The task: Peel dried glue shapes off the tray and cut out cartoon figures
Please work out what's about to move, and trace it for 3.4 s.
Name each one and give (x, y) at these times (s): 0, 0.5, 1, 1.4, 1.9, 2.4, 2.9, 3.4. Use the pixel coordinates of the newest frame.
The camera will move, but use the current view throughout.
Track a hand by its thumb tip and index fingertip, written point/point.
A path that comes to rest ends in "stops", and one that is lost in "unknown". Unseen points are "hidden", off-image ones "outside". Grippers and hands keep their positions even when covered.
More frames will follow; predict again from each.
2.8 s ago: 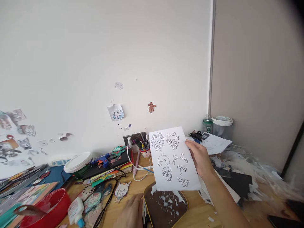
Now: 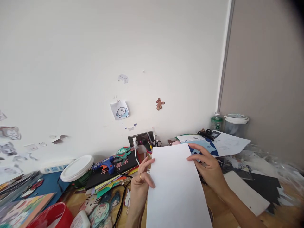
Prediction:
white sheet with cartoon figure outlines: (176, 187) (170, 177) (166, 167) stops
left hand: (156, 176)/(152, 189) (152, 169)/(153, 168) (150, 166)/(153, 170) (148, 166)/(152, 169) (149, 166)/(152, 168) (149, 167)/(150, 162) stops
right hand: (193, 158)/(188, 162) (184, 162)/(180, 160) (184, 162)/(179, 162) (182, 165)/(177, 168) (182, 164)/(180, 171) (182, 164)/(180, 170) (182, 164)/(183, 174) (182, 164)/(183, 174)

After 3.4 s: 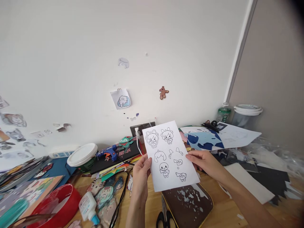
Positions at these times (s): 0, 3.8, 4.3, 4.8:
white sheet with cartoon figure outlines: (170, 156) (151, 158) stops
black-handled scissors: (164, 214) (232, 212) (250, 135) (244, 122)
left hand: (153, 157)/(153, 152) (141, 160)/(139, 155) unknown
right hand: (186, 154)/(186, 164) (221, 212)/(211, 196) (245, 137)/(249, 133) (242, 127)/(247, 123)

